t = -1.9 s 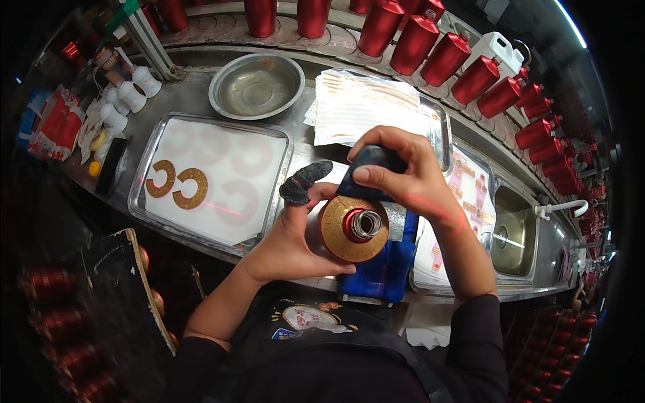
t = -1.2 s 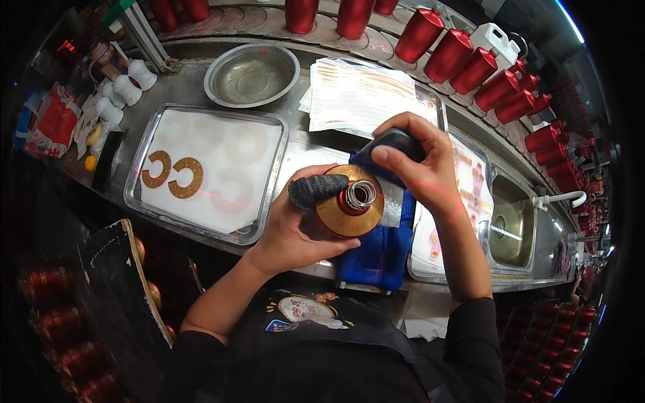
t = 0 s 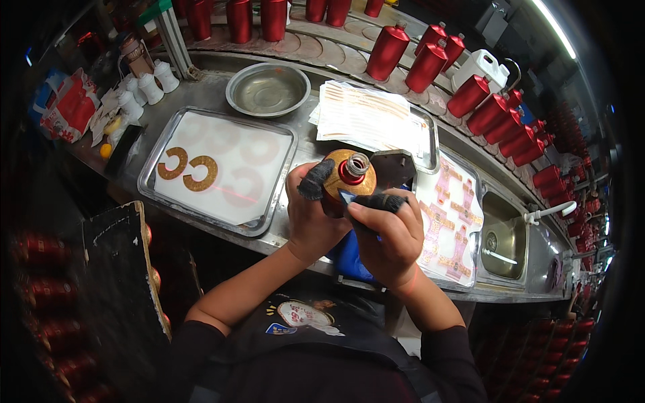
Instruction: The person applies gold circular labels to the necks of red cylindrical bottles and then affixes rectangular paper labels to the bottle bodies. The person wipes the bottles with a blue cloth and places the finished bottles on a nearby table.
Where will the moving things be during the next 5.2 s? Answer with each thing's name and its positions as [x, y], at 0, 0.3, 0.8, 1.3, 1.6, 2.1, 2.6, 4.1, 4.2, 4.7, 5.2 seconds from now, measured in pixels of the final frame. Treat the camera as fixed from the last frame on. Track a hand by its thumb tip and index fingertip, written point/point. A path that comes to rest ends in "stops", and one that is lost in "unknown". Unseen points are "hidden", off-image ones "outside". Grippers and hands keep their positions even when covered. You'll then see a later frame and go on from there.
red cylindrical bottle with gold collar: [344, 185] [339, 189] [391, 232] [388, 222] stops
dark blue flat scraper: [355, 206] [349, 252] [388, 270] [413, 280] [424, 285] [424, 270] [421, 276] [398, 312] [399, 311] [406, 308] [410, 312]
left hand: [357, 206]/[327, 167] [353, 212]/[329, 163] [413, 219]/[385, 179] [408, 218]/[368, 180] [334, 111]/[314, 103] [317, 93]/[303, 83] [309, 78]/[308, 68] [352, 260]/[346, 244] [349, 259]/[340, 233] [360, 267]/[369, 220] [376, 269]/[357, 211]
right hand: [351, 224]/[344, 215] [353, 237]/[355, 225] [400, 269]/[404, 244] [385, 265]/[396, 235] [418, 252]/[421, 229] [417, 246]/[420, 225] [418, 246]/[421, 226] [392, 275]/[395, 277] [392, 274]/[395, 277] [399, 272]/[399, 275] [404, 273]/[404, 278]

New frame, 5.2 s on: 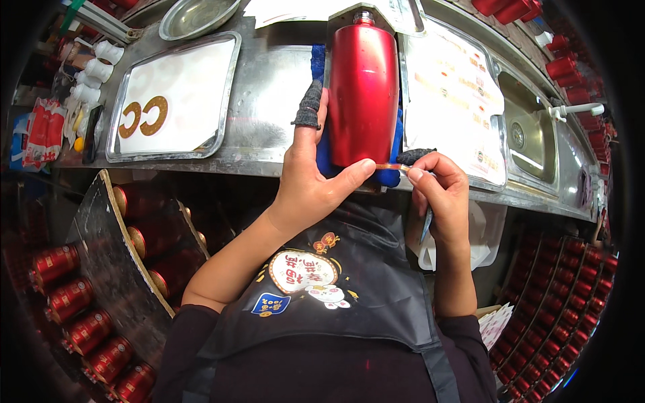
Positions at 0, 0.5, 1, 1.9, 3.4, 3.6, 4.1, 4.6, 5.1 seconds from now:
dark blue flat scraper: [426, 223] [418, 221] [420, 220] [417, 221] [392, 210] [394, 210] [396, 210] [405, 220] [409, 215]
thin gold label strip: [381, 166] [369, 165] [375, 166] [374, 166] [358, 157] stops
left hand: [366, 165]/[321, 91] [338, 152]/[308, 91] [355, 162]/[318, 98] [353, 161]/[318, 99] [337, 188]/[332, 163] [338, 188]/[337, 167] [354, 177]/[368, 159] [342, 181]/[326, 140] [333, 183]/[333, 162]
right hand: [410, 167]/[412, 175] [404, 167]/[405, 173] [406, 169]/[407, 176] [404, 168]/[405, 175] [375, 156]/[385, 163] [380, 156]/[385, 162] [385, 159]/[385, 161] [387, 166]/[390, 170] [397, 162]/[397, 167]

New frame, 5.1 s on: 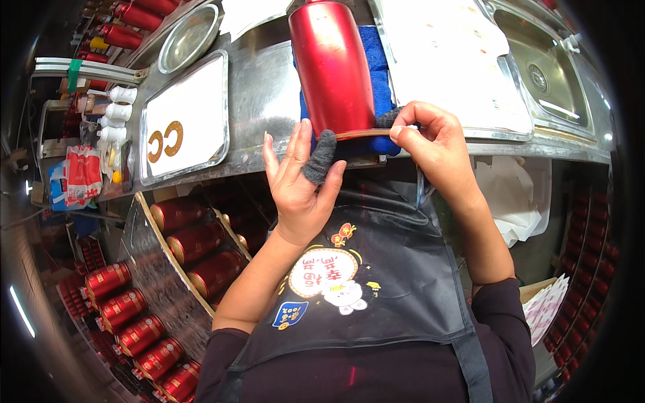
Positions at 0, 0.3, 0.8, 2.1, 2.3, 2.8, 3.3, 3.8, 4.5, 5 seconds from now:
left hand: [339, 166]/[331, 145] [341, 161]/[343, 135] [345, 149]/[317, 109] [338, 157]/[316, 128] [342, 163]/[329, 140] [350, 141]/[338, 101] [337, 166]/[323, 145] [349, 158]/[355, 141] [335, 163]/[321, 140] [351, 145]/[348, 123]

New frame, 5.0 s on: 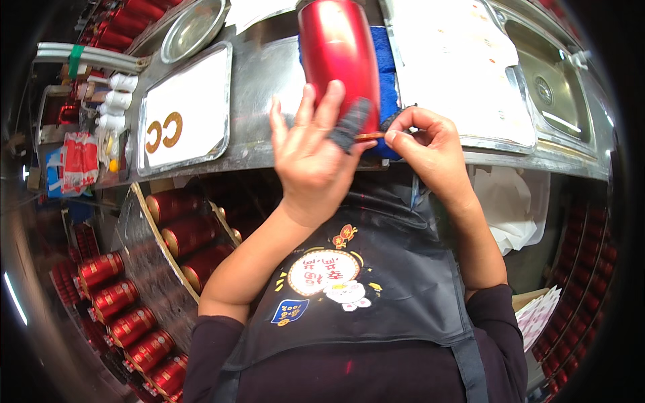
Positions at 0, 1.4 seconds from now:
thin gold label strip: [367, 136] [352, 140]
left hand: [356, 146]/[354, 123] [338, 149]/[320, 119]

